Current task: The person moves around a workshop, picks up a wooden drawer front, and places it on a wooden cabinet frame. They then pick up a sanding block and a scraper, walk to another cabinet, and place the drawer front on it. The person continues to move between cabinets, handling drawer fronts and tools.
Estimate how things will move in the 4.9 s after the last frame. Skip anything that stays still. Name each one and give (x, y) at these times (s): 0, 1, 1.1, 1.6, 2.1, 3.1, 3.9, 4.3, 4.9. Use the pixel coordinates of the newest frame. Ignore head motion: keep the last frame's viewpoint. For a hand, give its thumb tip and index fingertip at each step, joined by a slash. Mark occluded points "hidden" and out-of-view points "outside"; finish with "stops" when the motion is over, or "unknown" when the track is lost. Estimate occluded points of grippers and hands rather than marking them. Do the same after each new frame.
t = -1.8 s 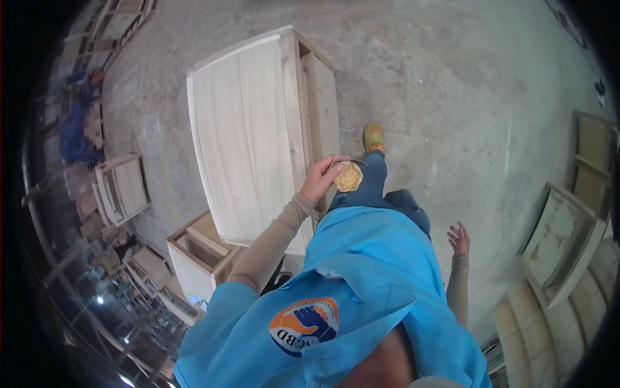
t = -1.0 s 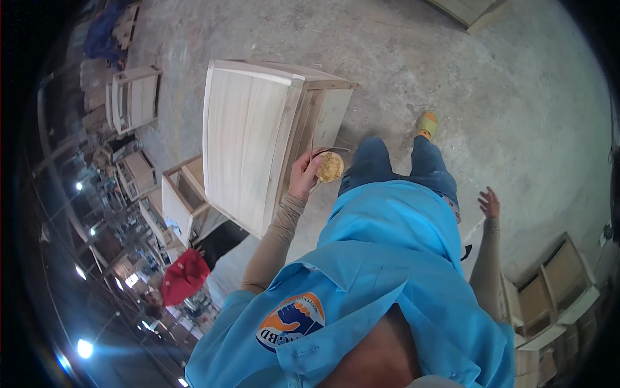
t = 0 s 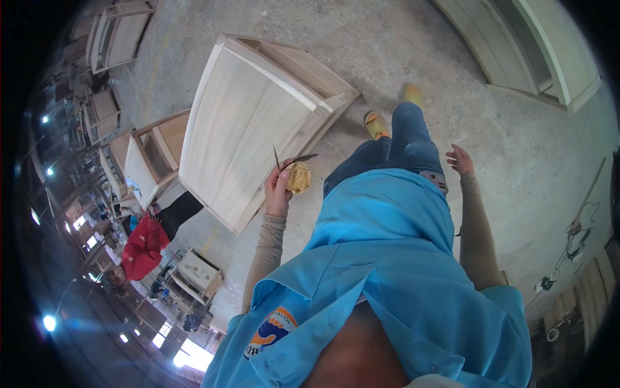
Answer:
putty cup with scrapers: (296, 176) (309, 104) (312, 103) (319, 120) (335, 207) (315, 270) (282, 264) (270, 263) (271, 267)
left hand: (286, 170)/(291, 161) (289, 95)/(295, 101) (292, 95)/(299, 101) (301, 117)/(306, 117) (324, 212)/(326, 202) (310, 272)/(309, 267) (278, 266)/(280, 261) (264, 264)/(266, 259) (265, 267)/(267, 262)
right hand: (455, 149)/(451, 145) (469, 56)/(464, 58) (467, 55)/(462, 57) (439, 37)/(434, 39) (333, 65)/(330, 57) (301, 67)/(299, 47) (309, 97)/(316, 80) (361, 125)/(379, 112) (340, 110)/(349, 91)

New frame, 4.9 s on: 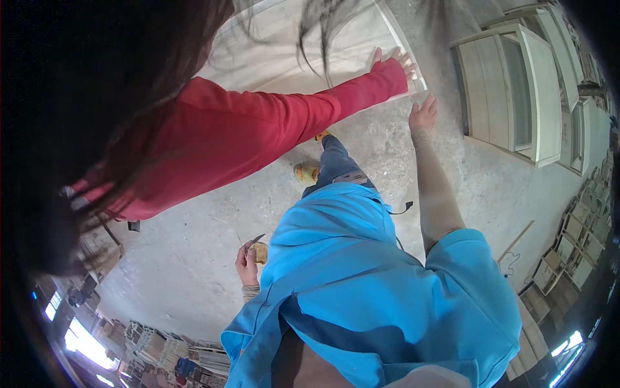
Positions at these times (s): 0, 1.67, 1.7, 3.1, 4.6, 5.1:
right hand: (414, 103)/(432, 94) (406, 102)/(422, 93) (406, 101)/(422, 92) (419, 108)/(427, 87) (399, 97)/(407, 77) (354, 61)/(367, 45)

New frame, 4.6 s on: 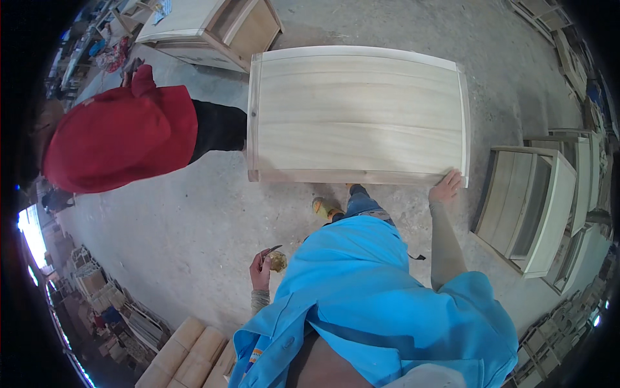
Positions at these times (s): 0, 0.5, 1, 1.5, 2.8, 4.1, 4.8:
putty cup with scrapers: (276, 260) (278, 262) (283, 264) (283, 269) (289, 262) (301, 313) (304, 321)
left hand: (268, 258)/(269, 252) (270, 260)/(269, 254) (275, 264)/(274, 257) (273, 268)/(276, 262) (280, 261)/(278, 255) (295, 314)/(294, 308) (296, 321)/(297, 315)
right hand: (441, 183)/(455, 170) (422, 138)/(438, 130) (437, 104)/(453, 100) (438, 84)/(456, 80) (438, 75)/(455, 71) (399, 166)/(389, 167) (396, 162)/(384, 152)

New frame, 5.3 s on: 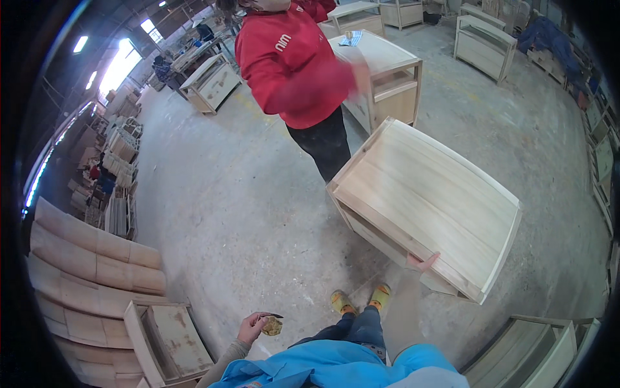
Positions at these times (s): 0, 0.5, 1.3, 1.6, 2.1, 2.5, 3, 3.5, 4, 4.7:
putty cup with scrapers: (271, 325) (286, 309) (254, 303) (264, 308) (279, 312) (289, 309) (288, 312) (290, 311) (290, 309) (272, 272)
pale wooden cabinet: (426, 206) (429, 222) (420, 269) (418, 276) (418, 283) stops
left hand: (266, 319)/(270, 316) (278, 301)/(283, 299) (248, 295)/(254, 294) (258, 300)/(265, 298) (275, 303)/(279, 303) (286, 300)/(290, 299) (285, 304)/(290, 301) (287, 304)/(293, 300) (285, 300)/(291, 298) (268, 265)/(275, 264)
right hand: (440, 254)/(433, 247) (437, 272)/(433, 262) (410, 319)/(407, 308) (406, 322)/(404, 311) (383, 320)/(379, 318) (416, 369)/(431, 373) unknown

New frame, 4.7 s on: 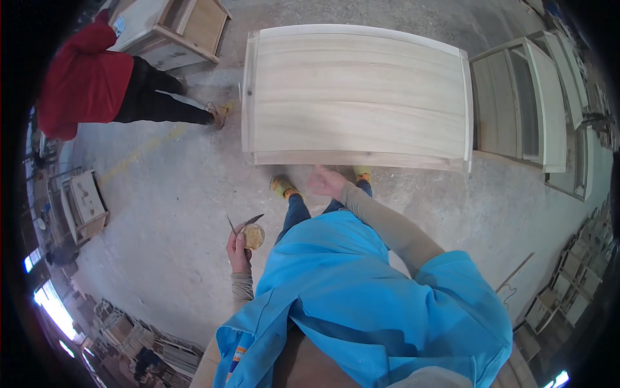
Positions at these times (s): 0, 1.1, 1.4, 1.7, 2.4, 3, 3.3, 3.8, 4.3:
putty cup with scrapers: (252, 235) (231, 284) (227, 280) (201, 260) (198, 254) (191, 213) (158, 173) (160, 171) (168, 188)
pale wooden cabinet: (358, 99) (353, 115) (353, 144) (349, 176) (346, 166) (350, 174) (347, 176) (354, 171) (359, 158)
left hand: (242, 234)/(246, 226) (222, 283)/(225, 276) (216, 278)/(220, 270) (191, 258)/(198, 252) (187, 248)/(194, 248) (181, 204)/(188, 207) (152, 165)/(157, 170) (153, 161)/(159, 166) (160, 179)/(163, 184)
right hand: (323, 166)/(315, 171) (371, 162)/(362, 153) (373, 203)/(365, 190) (366, 233)/(361, 220) (319, 242)/(318, 231) (295, 235)/(318, 240) (268, 217)/(290, 218) (272, 215)/(293, 211) (297, 235)/(317, 243)

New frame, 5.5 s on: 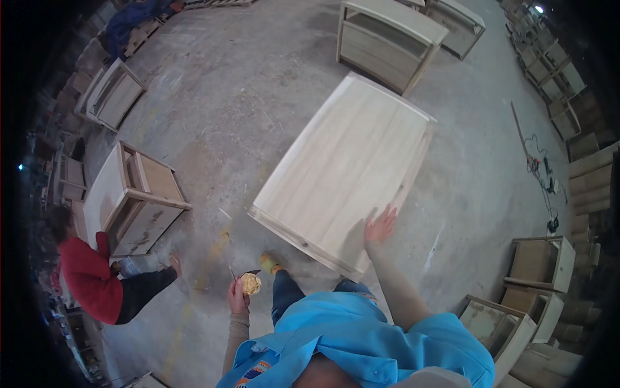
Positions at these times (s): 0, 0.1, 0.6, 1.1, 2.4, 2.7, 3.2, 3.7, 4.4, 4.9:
putty cup with scrapers: (249, 282) (238, 270) (168, 212) (173, 157) (279, 3) outside outside outside outside (355, 9)
pale wooden cabinet: (346, 173) (353, 172) (364, 173) stops
pale wooden cabinet: (387, 44) (387, 44) (387, 44) (387, 44) (387, 44) (387, 44) (396, 43) (397, 42) (370, 49) (364, 49)
left hand: (239, 280)/(243, 277) (228, 269)/(232, 265) (161, 208)/(166, 204) (166, 152)/(171, 153) outside/(280, 3) outside outside outside outside (356, 6)/(356, 9)
right hand: (368, 219)/(389, 207) (349, 214)/(365, 196) (281, 200)/(298, 185) (289, 193)/(306, 180) (349, 67)/(347, 73) (366, 14)/(366, 24) (366, 20)/(364, 26) (366, 21)/(368, 21) (344, 33)/(344, 35) (339, 36)/(338, 38)

